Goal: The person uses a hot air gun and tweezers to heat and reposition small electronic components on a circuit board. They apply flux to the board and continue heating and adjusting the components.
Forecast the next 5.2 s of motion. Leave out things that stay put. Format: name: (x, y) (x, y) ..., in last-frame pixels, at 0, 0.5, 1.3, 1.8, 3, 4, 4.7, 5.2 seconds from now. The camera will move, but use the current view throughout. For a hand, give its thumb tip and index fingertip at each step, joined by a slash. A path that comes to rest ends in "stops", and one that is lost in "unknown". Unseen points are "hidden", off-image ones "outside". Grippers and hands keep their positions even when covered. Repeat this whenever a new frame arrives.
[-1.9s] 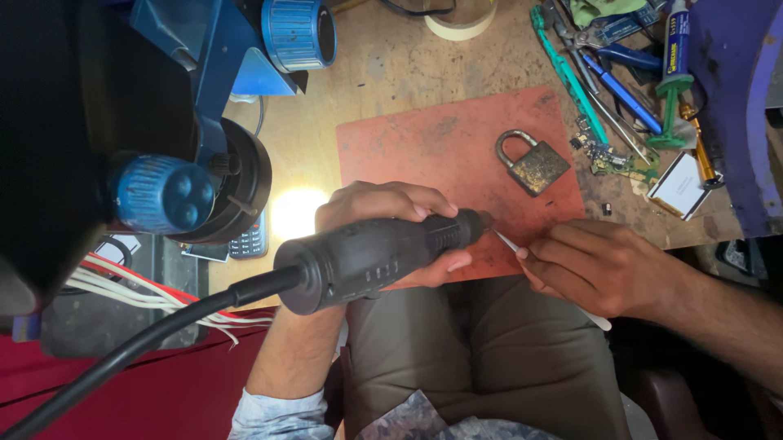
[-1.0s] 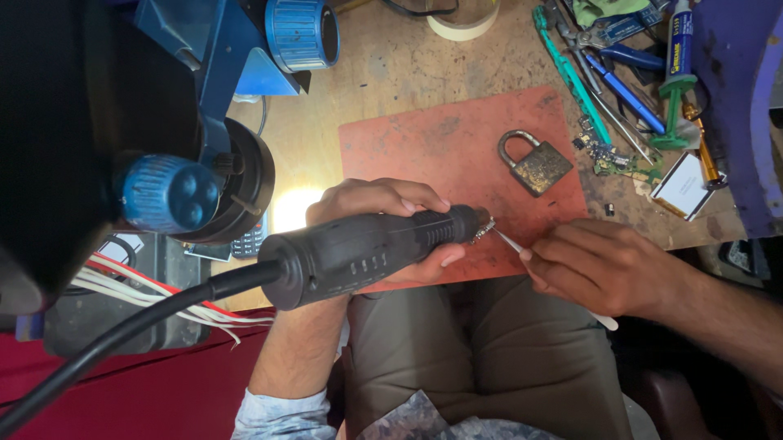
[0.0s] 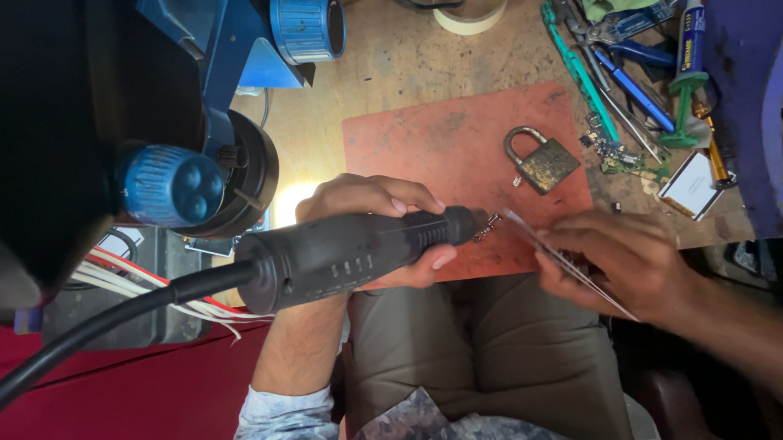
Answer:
metal tweezers: (570, 268) (564, 276) (563, 275) (565, 275) (599, 231) (569, 269) (567, 265) (579, 236)
rusty padlock: (544, 163) (544, 163) (544, 163) (544, 163) (547, 157) (554, 146) stops
left hand: (451, 251)/(397, 202) (455, 266)/(403, 212) (458, 266)/(406, 212) (463, 265)/(412, 212) (450, 256)/(395, 203) (455, 263)/(399, 215) (460, 262)/(405, 210) (452, 258)/(399, 203)
right hand: (546, 258)/(554, 235) (534, 272)/(536, 246) (533, 271)/(536, 248) (532, 268)/(538, 247) (565, 215)/(581, 203) (539, 264)/(539, 237) (536, 263)/(535, 237) (553, 238)/(559, 205)

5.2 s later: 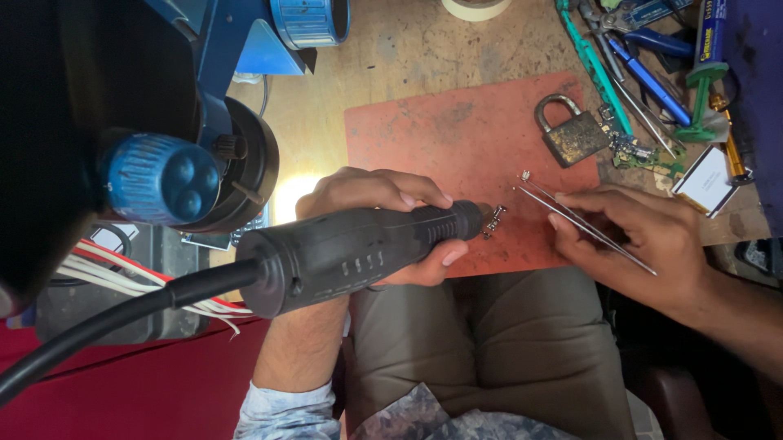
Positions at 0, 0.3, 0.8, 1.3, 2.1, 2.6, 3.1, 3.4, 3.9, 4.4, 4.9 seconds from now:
metal tweezers: (587, 229) (588, 255) (570, 260) (569, 257) (569, 256) (568, 258) stops
small narrow circuit board: (494, 221) (494, 221) (493, 219) (495, 213) (495, 211) (496, 210) (494, 211) (492, 212) (493, 212) (505, 201) (492, 203)
right hand: (561, 230)/(568, 196) (553, 248)/(556, 219) (541, 262)/(538, 229) (540, 258)/(537, 228) (541, 250)/(544, 224) (540, 253)/(539, 226) (537, 262)/(536, 236) (536, 261)/(534, 236) (533, 262)/(536, 236) (538, 255)/(538, 230) (538, 257)/(542, 239)

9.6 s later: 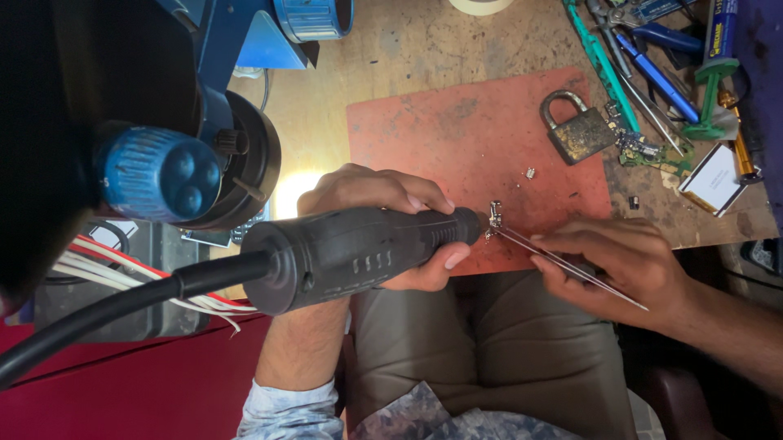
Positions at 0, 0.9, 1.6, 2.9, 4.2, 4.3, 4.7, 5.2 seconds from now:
metal tweezers: (573, 269) (570, 271) (579, 270) (575, 262) (590, 270) (591, 271) (576, 269) (577, 265)
right hand: (544, 260)/(545, 239) (538, 267)/(541, 240) (547, 260)/(553, 237) (546, 255)/(548, 226) (552, 253)/(566, 240) (552, 255)/(563, 243) (543, 264)/(546, 242) (543, 258)/(545, 239)

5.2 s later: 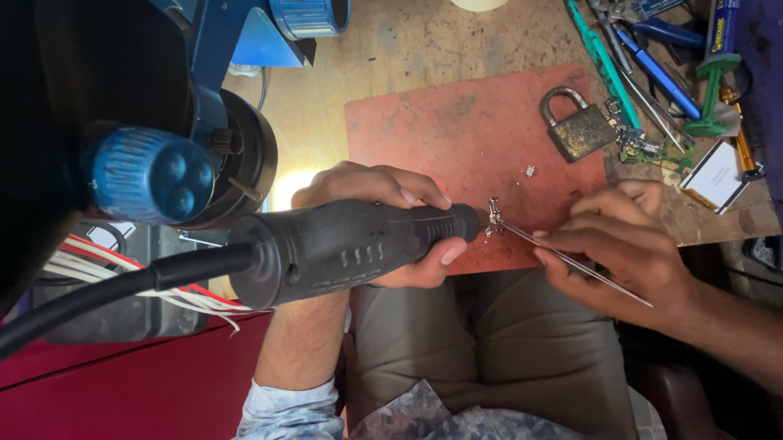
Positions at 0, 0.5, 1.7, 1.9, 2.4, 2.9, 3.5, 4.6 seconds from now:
black hot air gun: (352, 244) (351, 245) (351, 245) (351, 245) (349, 246) (349, 245) (346, 245) (332, 253)
metal tweezers: (575, 264) (582, 267) (570, 272) (572, 271) (582, 268) (573, 265) (570, 259) (596, 258)
left hand: (456, 247)/(405, 188) (457, 247)/(404, 189) (460, 244)/(404, 188) (458, 244)/(405, 187) (456, 244)/(402, 187) (457, 243)/(401, 188) (453, 238)/(396, 185) (445, 231)/(375, 183)
right hand: (542, 257)/(543, 238) (549, 254)/(550, 239) (540, 272)/(537, 248) (539, 270)/(537, 245) (546, 260)/(548, 240) (541, 260)/(542, 241) (543, 257)/(543, 234) (558, 242)/(565, 230)

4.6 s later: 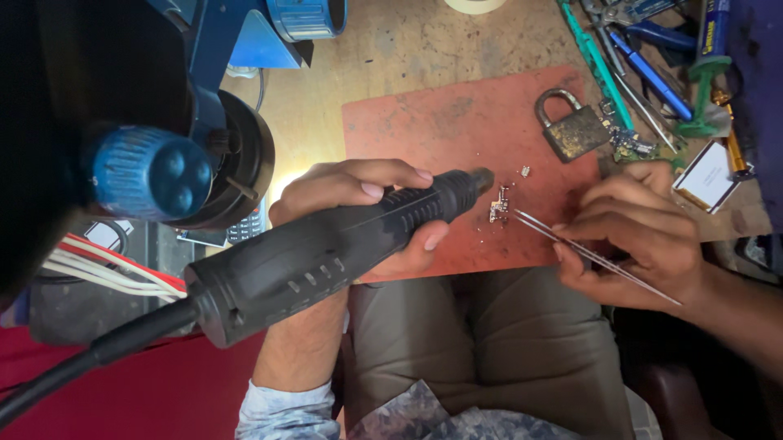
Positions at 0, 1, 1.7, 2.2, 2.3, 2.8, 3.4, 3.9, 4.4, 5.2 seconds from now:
black hot air gun: (330, 253) (309, 342) (292, 349) (288, 353) (288, 355) (290, 356) (294, 356) (293, 359) (294, 356) (306, 353)
metal tweezers: (597, 258) (580, 270) (610, 231) (578, 216) (572, 216) (585, 221) (569, 277) (583, 266) (579, 276) (572, 258)
small narrow circuit board: (500, 204) (500, 204) (476, 212) (462, 216) stops
left hand: (445, 231)/(374, 183) (403, 307)/(321, 281) (367, 320)/(271, 309) (365, 315)/(252, 322) (365, 322)/(254, 323) (363, 332)/(257, 328) (365, 338)/(261, 327) (357, 327)/(256, 329) (358, 321)/(255, 329) (404, 298)/(313, 288)
right hand: (559, 241)/(566, 229) (550, 256)/(552, 246) (568, 222)/(570, 206) (547, 218)/(536, 210) (541, 217)/(528, 208) (547, 216)/(546, 194) (536, 264)/(541, 251) (552, 246)/(563, 237) (546, 256)/(559, 252) (539, 257)/(533, 226)

